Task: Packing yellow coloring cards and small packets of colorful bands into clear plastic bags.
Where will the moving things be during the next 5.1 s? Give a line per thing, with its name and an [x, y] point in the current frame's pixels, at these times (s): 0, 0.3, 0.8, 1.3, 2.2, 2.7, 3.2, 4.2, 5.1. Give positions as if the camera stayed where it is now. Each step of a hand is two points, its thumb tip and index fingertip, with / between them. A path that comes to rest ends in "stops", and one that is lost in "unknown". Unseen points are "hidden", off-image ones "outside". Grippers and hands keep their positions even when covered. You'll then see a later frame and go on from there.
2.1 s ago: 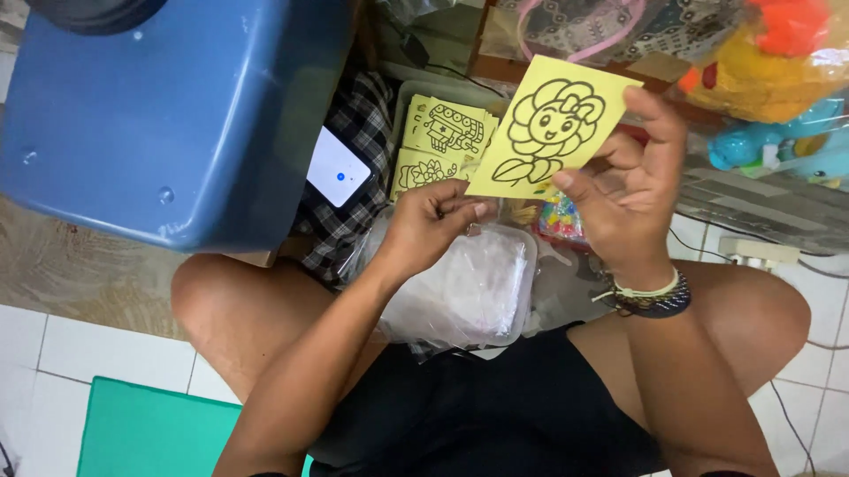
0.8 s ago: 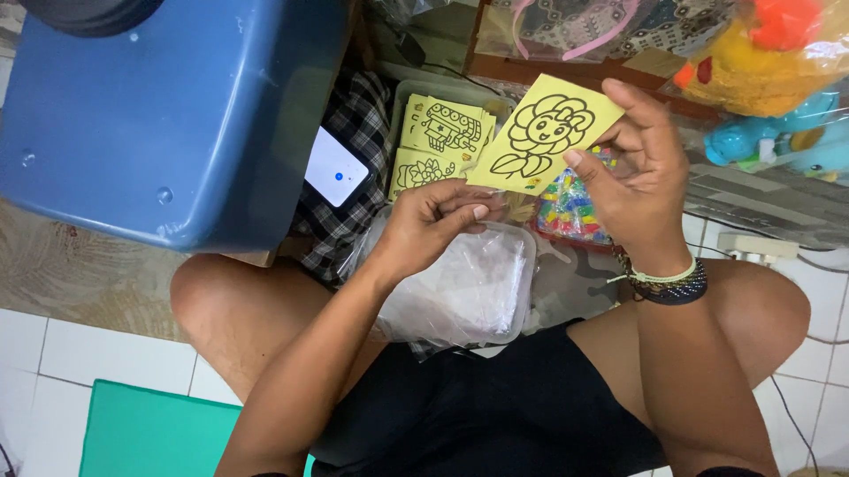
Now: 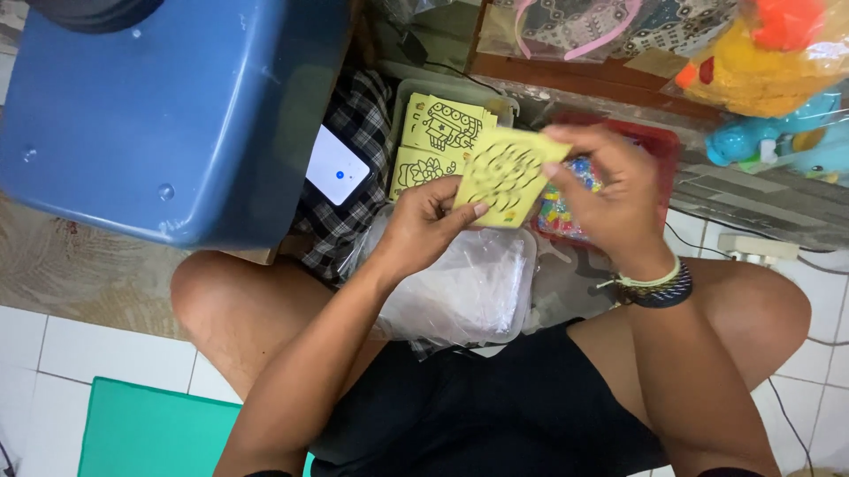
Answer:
yellow flower coloring card: [508, 176] [507, 184] [482, 203] [485, 207] [477, 195] [448, 170] [453, 177] [474, 194] [470, 202]
clear plastic bag: [501, 183] [506, 178] [486, 184] [490, 187] [480, 178] [450, 153] [454, 161] [479, 178] [474, 188]
small packet of colorful bands: hidden hidden hidden hidden hidden hidden hidden [572, 125] [520, 175]
left hand: [480, 207]/[484, 194] [477, 207]/[480, 200] [471, 189]/[478, 162] [475, 194]/[482, 174] [467, 186]/[471, 149] [433, 162]/[429, 136] [437, 169]/[436, 144] [462, 187]/[464, 169] [458, 194]/[465, 173]
right hand: [545, 164]/[552, 131] [541, 167]/[541, 138] [529, 176]/[554, 111] [523, 175]/[530, 185] [535, 155]/[531, 156] [563, 198]/[572, 181] [586, 184]/[587, 180] [592, 144]/[623, 97] [535, 178]/[527, 168]

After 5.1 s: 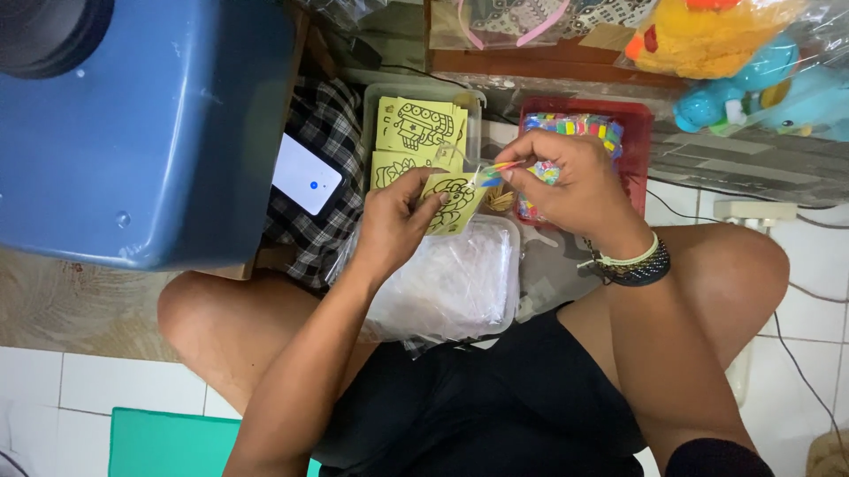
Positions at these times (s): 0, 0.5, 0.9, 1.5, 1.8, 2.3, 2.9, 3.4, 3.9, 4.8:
yellow flower coloring card: [452, 204] [448, 195] [447, 198] [456, 207] [461, 214] [472, 217] [435, 168] [417, 149] [413, 159] [406, 161]
clear plastic bag: [455, 189] [452, 179] [444, 179] [458, 191] [463, 200] [472, 202] [428, 150] [407, 129] [404, 141] [399, 141]
small packet of colorful bands: [496, 174] [499, 174] [470, 220] [500, 156] [496, 168] [489, 163] [508, 160] [472, 212] [474, 201] [472, 208]
left hand: [440, 197]/[444, 175] [433, 184]/[431, 162] [436, 179]/[422, 140] [448, 194]/[449, 168] [451, 200]/[462, 174] [458, 203]/[466, 175] [406, 156]/[408, 138] [384, 139]/[385, 126] [382, 144]/[384, 132] [375, 144]/[376, 128]
right hand: [511, 175]/[502, 166] [505, 173]/[504, 164] [482, 222]/[476, 218] [510, 157]/[511, 148] [497, 173]/[502, 164] [501, 164]/[502, 153] [512, 165]/[513, 124] [455, 203]/[455, 192] [462, 176]/[459, 178] [467, 180]/[463, 186]

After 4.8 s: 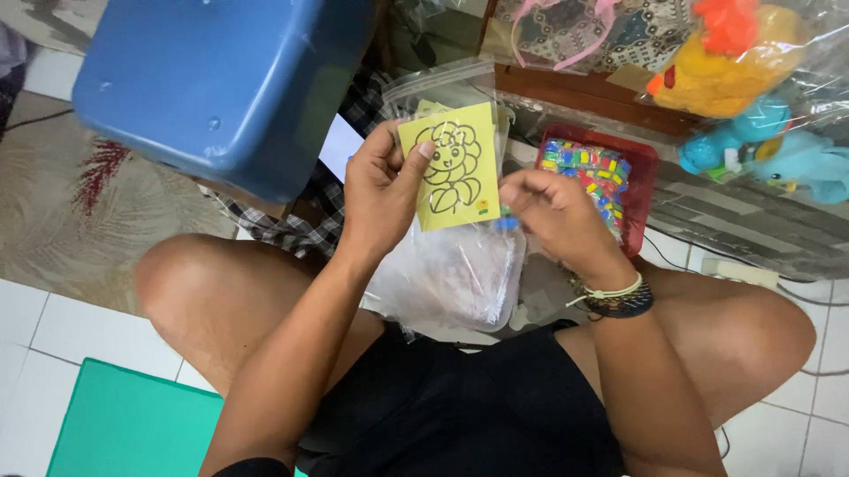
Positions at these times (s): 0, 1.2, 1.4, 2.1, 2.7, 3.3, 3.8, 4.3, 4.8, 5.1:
yellow flower coloring card: [451, 166] [484, 203] [495, 212] [488, 216] [484, 221] [479, 224] [457, 200] [469, 213] [485, 233] [485, 237]
clear plastic bag: [447, 146] [490, 189] [499, 200] [492, 205] [489, 209] [483, 207] [462, 180] [476, 195] [489, 224] [490, 227]
small packet of colorful bands: [508, 216] [561, 172] [567, 157] [516, 194] [502, 204] [492, 290] [487, 308] [531, 197] [505, 209] [510, 220]
left hand: [425, 146]/[427, 132] [467, 189]/[475, 175] [475, 197]/[491, 185] [478, 200]/[492, 187] [480, 199]/[494, 186] [467, 190]/[477, 176] [439, 164]/[443, 153] [449, 180]/[453, 170] [480, 207]/[487, 196] [486, 217]/[497, 206]
right hand: [504, 190]/[498, 196] [566, 167]/[565, 148] [581, 157]/[586, 144] [523, 189]/[520, 184] [509, 196]/[513, 188] [516, 168]/[516, 154] [495, 296]/[478, 287] [511, 267]/[502, 267] [518, 224]/[512, 224] [518, 214]/[515, 216]

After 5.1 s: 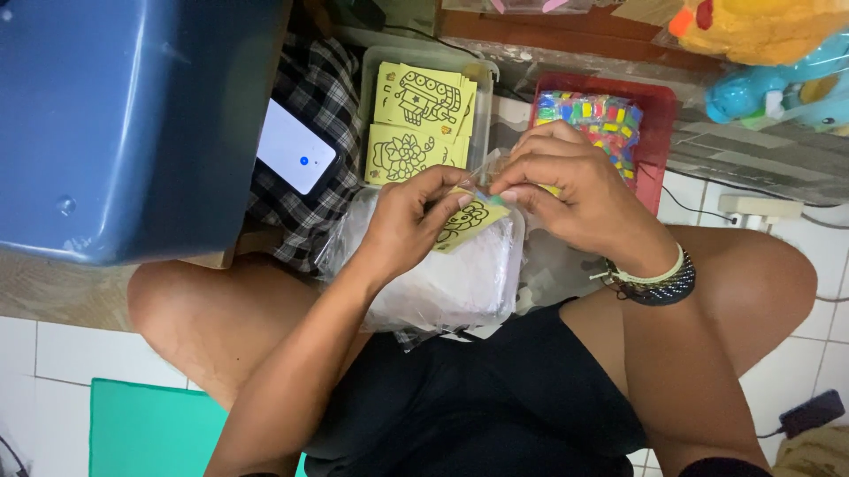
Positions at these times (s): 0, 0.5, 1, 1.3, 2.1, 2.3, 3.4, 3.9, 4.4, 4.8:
yellow flower coloring card: [464, 220] [469, 229] [464, 206] [417, 157] [445, 178] [450, 182] [466, 194] [470, 201] stops
clear plastic bag: [470, 208] [473, 217] [469, 186] [418, 132] [451, 158] [458, 159] [474, 177] [475, 185] stops
small packet of colorful bands: [492, 199] [478, 200] [464, 191] [419, 173] [433, 205] [440, 207] [455, 217] [455, 228] stops
thin wooden stick: hidden hidden hidden hidden hidden hidden [503, 151] [503, 157] [509, 171] [512, 177]
left hand: [464, 197]/[476, 184] [470, 204]/[480, 183] [454, 172]/[462, 150] [392, 124]/[399, 106] [431, 146]/[442, 131] [438, 149]/[449, 137] [456, 174]/[460, 159] [463, 178]/[473, 160] [462, 184]/[475, 170] [467, 181]/[477, 170]
right hand: [500, 193]/[497, 197] [483, 188]/[492, 182] [507, 166]/[511, 125] [516, 164]/[512, 160] [513, 196]/[509, 188] [510, 181]/[511, 177] [534, 141]/[538, 137] [525, 134]/[528, 141] [533, 161]/[535, 158] [533, 168]/[532, 167]

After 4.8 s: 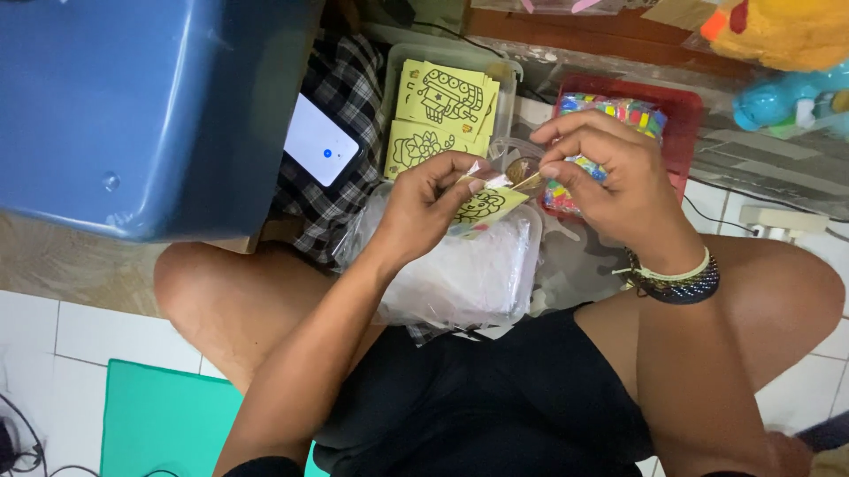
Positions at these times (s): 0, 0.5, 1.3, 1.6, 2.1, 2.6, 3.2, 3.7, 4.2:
yellow flower coloring card: [486, 205] [478, 202] [497, 189] [490, 200] [476, 183] [488, 184] [498, 186] [632, 127] hidden
clear plastic bag: [491, 192] [484, 184] [502, 167] [499, 172] [477, 175] [488, 180] [498, 185] [632, 127] hidden
small packet of colorful bands: [471, 229] [467, 228] [498, 212] [492, 227] [485, 209] [498, 206] [514, 212] [644, 176] hidden
left hand: [480, 184]/[491, 173] [470, 173]/[482, 156] [472, 171]/[466, 122] [478, 174]/[493, 148] [463, 157]/[472, 127] [464, 163]/[472, 145] [464, 163]/[464, 154] [464, 230]/[469, 211] [456, 252]/[477, 234]
right hand: [547, 172]/[545, 171] [505, 172]/[518, 106] [542, 134]/[531, 154] [537, 132]/[528, 150] [508, 162]/[504, 133] [518, 160]/[512, 142] [523, 164]/[529, 149] [658, 117]/[676, 97] unknown

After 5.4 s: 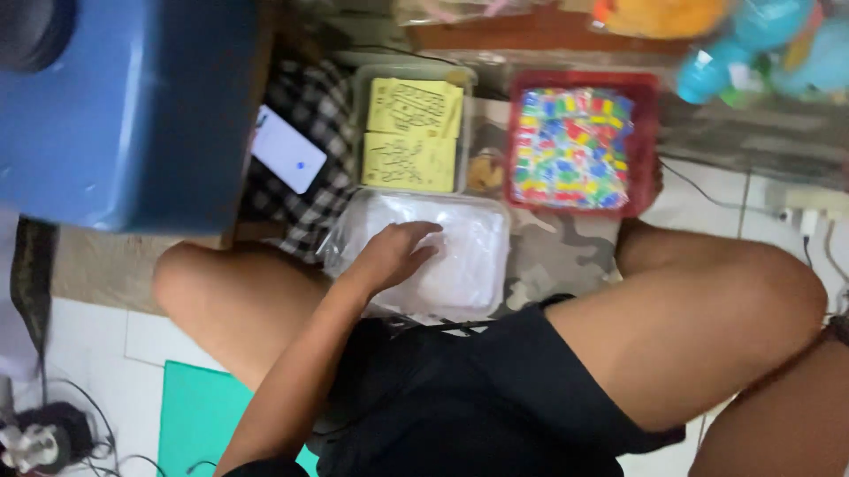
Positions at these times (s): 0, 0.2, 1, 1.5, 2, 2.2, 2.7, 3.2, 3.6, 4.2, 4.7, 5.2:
smartphone with lit screen: [287, 150] [287, 150] [272, 130] [260, 140] stops
clear plastic bag: hidden hidden hidden hidden hidden hidden hidden hidden hidden [429, 171] [417, 158] [404, 143]
left hand: [428, 252]/[436, 231] [386, 202]/[386, 188] [333, 157]/[264, 143] [422, 227]/[423, 187] [442, 228]/[441, 219] [451, 261]/[465, 234] [453, 246]/[462, 245] [455, 258]/[467, 231] [446, 249]/[454, 245] [399, 179]/[407, 177] [400, 167]/[408, 158] [400, 161]/[405, 137]

